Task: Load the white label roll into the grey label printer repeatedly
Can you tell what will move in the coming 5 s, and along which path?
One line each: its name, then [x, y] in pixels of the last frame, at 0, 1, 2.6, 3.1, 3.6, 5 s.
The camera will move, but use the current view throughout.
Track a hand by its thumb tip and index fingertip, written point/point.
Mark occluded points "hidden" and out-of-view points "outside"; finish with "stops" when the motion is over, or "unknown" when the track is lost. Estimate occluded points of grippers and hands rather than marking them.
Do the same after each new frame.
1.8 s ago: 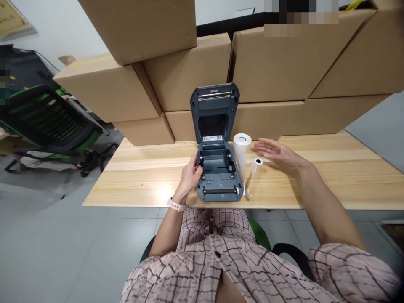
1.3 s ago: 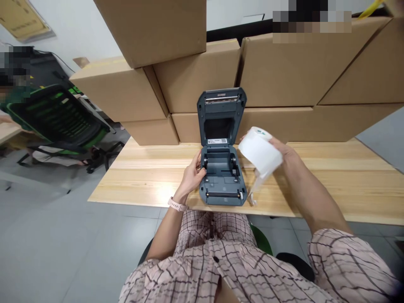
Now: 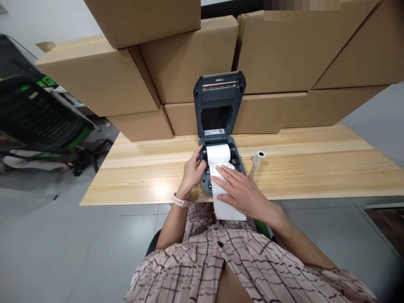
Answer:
grey label printer: [218, 145] [221, 144] [223, 162] [223, 163] [223, 162] hidden
left hand: [204, 161]/[203, 146] [221, 182]/[200, 160] [216, 183]/[201, 164] [232, 211]/[225, 224] [192, 186]/[194, 183] [201, 146]/[190, 131]
right hand: [215, 197]/[210, 179] [260, 135]/[248, 124] [240, 181]/[244, 156] [239, 178]/[244, 155] [226, 179]/[222, 174] unknown

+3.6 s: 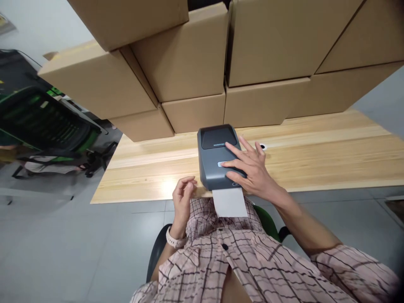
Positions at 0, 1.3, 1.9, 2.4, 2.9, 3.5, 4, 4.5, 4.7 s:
grey label printer: [220, 157] hidden [219, 140] stops
large white label roll: hidden [218, 150] [218, 150] [216, 150] [248, 139] [244, 131] stops
small white paper roll: [262, 148] [262, 148] [262, 148] [262, 148] [262, 148] [262, 148] [262, 148] [229, 155] [217, 158]
left hand: [191, 182]/[194, 179] [198, 142]/[187, 127] [205, 156]/[200, 147] [202, 158]/[203, 150] [203, 159]/[203, 148] stops

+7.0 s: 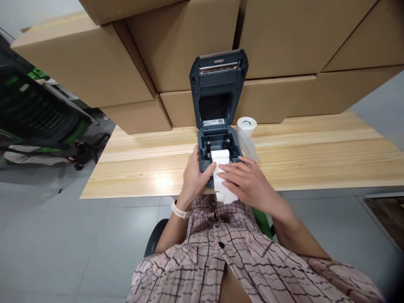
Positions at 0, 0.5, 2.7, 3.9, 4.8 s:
grey label printer: [217, 133] [220, 136] [226, 150] [220, 134] [218, 137]
small white paper roll: [220, 156] [222, 158] [224, 158] [220, 156] [268, 156]
left hand: [215, 162]/[199, 144] [224, 183]/[193, 155] [193, 163]/[192, 164] [205, 156]/[199, 135] [205, 155]/[194, 133]
right hand: [226, 176]/[218, 174] [282, 48]/[237, 59] [262, 166]/[257, 123] [219, 158]/[204, 150] [262, 137]/[255, 119]

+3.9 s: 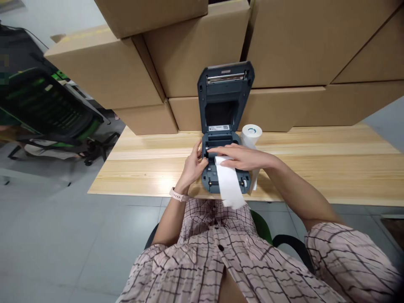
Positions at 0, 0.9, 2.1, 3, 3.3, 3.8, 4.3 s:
grey label printer: [224, 140] [223, 142] [225, 137] [223, 138] [223, 138] [224, 138] [228, 153]
large white label roll: [251, 138] [251, 138] [220, 152] [221, 150] [221, 151] [222, 152] [224, 164]
small white paper roll: [223, 161] [274, 163] stops
left hand: [208, 160]/[204, 139] [209, 159]/[199, 137] [208, 158]/[200, 138] [208, 156]/[201, 140] [209, 155]/[201, 143] [220, 181]/[200, 159] [216, 190]/[196, 160]
right hand: [221, 163]/[208, 154] [267, 145]/[261, 126] [216, 164]/[218, 151] [211, 201]/[213, 175] [211, 200]/[212, 176] [267, 44]/[250, 53] [250, 127]/[229, 132]

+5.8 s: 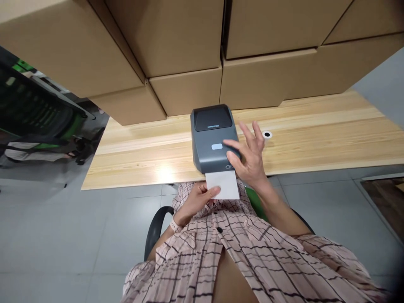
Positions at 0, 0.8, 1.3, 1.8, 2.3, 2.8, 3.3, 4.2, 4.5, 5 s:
grey label printer: [215, 139] [215, 140] [217, 127] [211, 119] stops
large white label roll: hidden hidden [213, 143] [213, 143] [210, 134] [247, 112] [240, 117] stops
small white paper roll: [266, 136] [266, 136] [266, 136] [266, 136] hidden hidden hidden [265, 146] [212, 144] [211, 143]
left hand: [221, 186]/[214, 200] [204, 168]/[190, 146] [178, 146]/[184, 121] unknown
right hand: [226, 154]/[222, 140] [243, 155]/[239, 136] [254, 133]/[241, 100] [222, 36]/[228, 10] [207, 144]/[201, 127] [247, 127]/[227, 93] [234, 124]/[234, 104] [269, 150]/[242, 145] [207, 146]/[201, 140] [210, 157]/[202, 146]

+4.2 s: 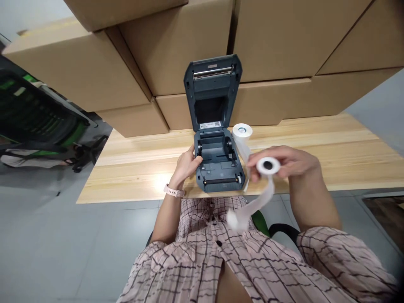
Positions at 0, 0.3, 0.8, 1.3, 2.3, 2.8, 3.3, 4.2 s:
grey label printer: [216, 137] [216, 137] [215, 136] [216, 136] [215, 135] [215, 133] [216, 139] [218, 157]
small white paper roll: [268, 167] [213, 160] [212, 159] [216, 160] [216, 160] [216, 159] [217, 160] hidden
left hand: [199, 159]/[202, 148] [199, 159]/[201, 147] [199, 158]/[200, 146] [202, 156]/[200, 146] [206, 153]/[201, 145] [217, 177]/[190, 152] [217, 182]/[188, 156] [212, 174]/[195, 155]
right hand: [273, 174]/[245, 166] [209, 163]/[203, 156] [212, 174]/[204, 162] [214, 183]/[208, 172] [217, 184]/[210, 176] [240, 164]/[230, 157] unknown

